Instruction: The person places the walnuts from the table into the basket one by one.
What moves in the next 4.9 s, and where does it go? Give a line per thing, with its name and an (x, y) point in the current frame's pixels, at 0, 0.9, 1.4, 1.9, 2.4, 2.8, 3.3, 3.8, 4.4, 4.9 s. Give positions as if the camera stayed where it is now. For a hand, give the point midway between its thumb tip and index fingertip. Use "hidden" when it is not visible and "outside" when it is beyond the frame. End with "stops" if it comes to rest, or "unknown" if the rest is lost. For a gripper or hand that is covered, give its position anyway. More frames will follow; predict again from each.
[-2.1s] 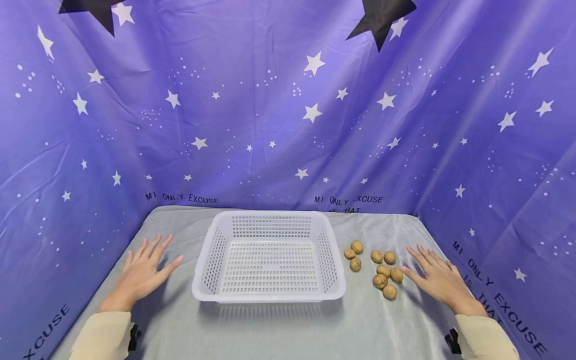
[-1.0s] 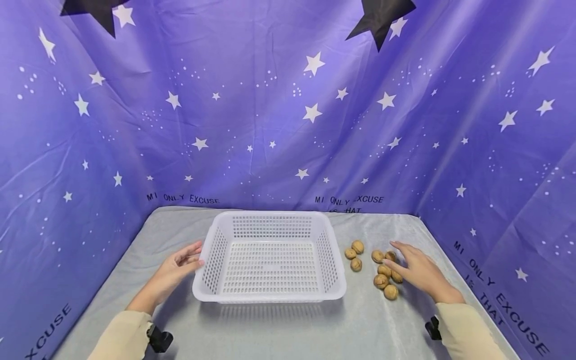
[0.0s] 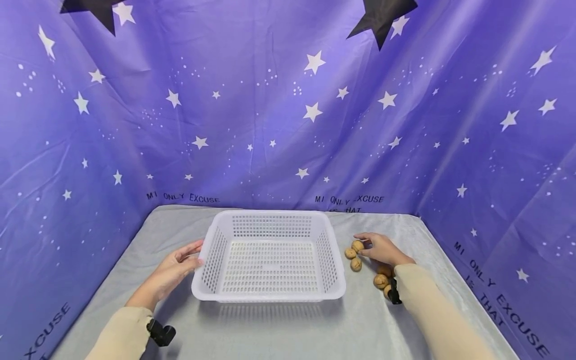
tan walnut: (358, 246) (353, 223) (321, 205) (271, 226) (248, 244) stops
right hand: (362, 246) (356, 224) (323, 207) (271, 229) (249, 246) (249, 244) (267, 226) (318, 214) (353, 244) (353, 253)

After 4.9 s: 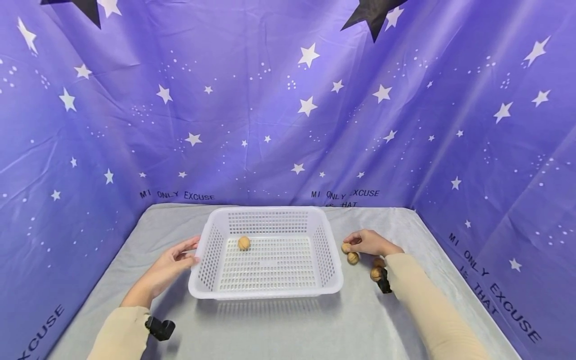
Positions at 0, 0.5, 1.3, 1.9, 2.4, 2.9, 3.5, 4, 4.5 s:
tan walnut: (347, 247) (348, 231) (311, 210) (270, 228) (261, 241) stops
right hand: (350, 248) (353, 231) (312, 210) (271, 229) (261, 242) (266, 236) (293, 222) (336, 223) (354, 253)

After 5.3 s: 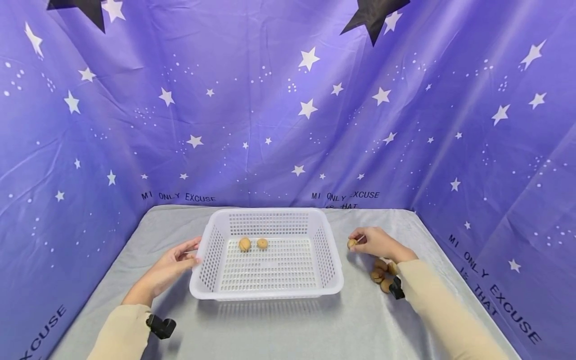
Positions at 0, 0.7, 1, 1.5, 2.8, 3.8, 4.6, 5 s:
tan walnut: (352, 243) (324, 214) (304, 216) (282, 234) (278, 243) stops
tan walnut: (374, 251) (374, 251) (374, 251) (374, 251) (374, 251) (374, 251) (371, 246) (362, 229)
right hand: (355, 246) (326, 217) (305, 220) (283, 239) (290, 225) (367, 234) (375, 246) (365, 229)

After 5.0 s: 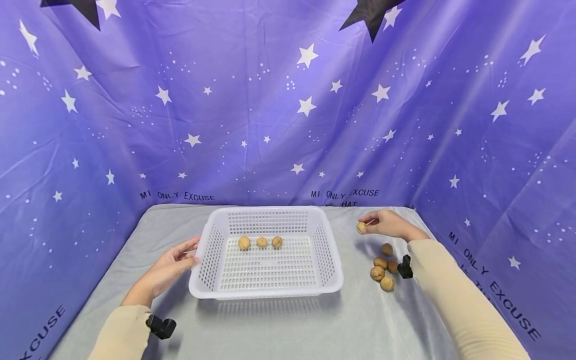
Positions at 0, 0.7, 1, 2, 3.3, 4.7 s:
tan walnut: (362, 227) (319, 214) (302, 217) (293, 239) stops
right hand: (364, 227) (322, 214) (304, 218) (294, 241) (323, 213) (389, 247)

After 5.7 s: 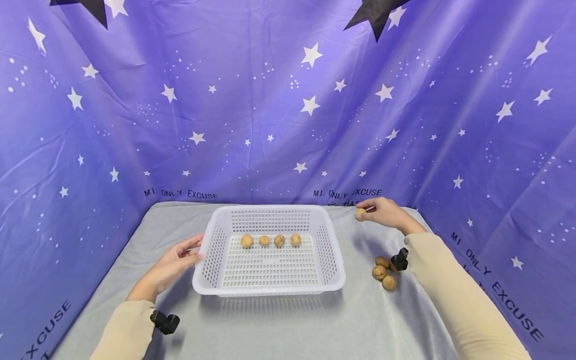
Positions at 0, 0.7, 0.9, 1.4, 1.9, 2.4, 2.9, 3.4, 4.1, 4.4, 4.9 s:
tan walnut: (361, 214) (295, 215) (275, 227) (242, 249) (240, 259) (245, 257) stops
right hand: (360, 212) (293, 216) (275, 228) (241, 251) (239, 261) (244, 249) (264, 233) (308, 225) (373, 240) (392, 256) (402, 267)

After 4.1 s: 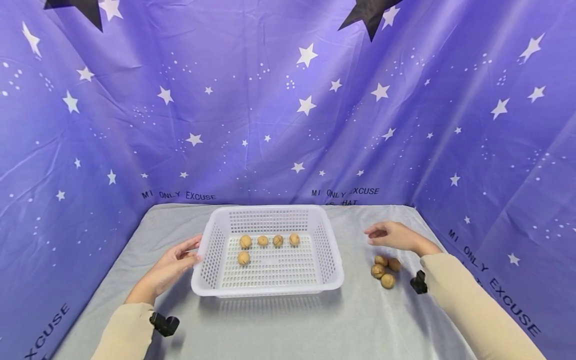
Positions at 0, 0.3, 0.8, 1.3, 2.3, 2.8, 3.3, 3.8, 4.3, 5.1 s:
tan walnut: (394, 264) (394, 264) (395, 263) (385, 240) (317, 216) (274, 236) (261, 250) (259, 258) stops
right hand: (371, 239) (390, 255) (400, 265) (390, 240) (319, 217) (275, 237) (263, 253) (261, 260) (263, 250) (308, 225)

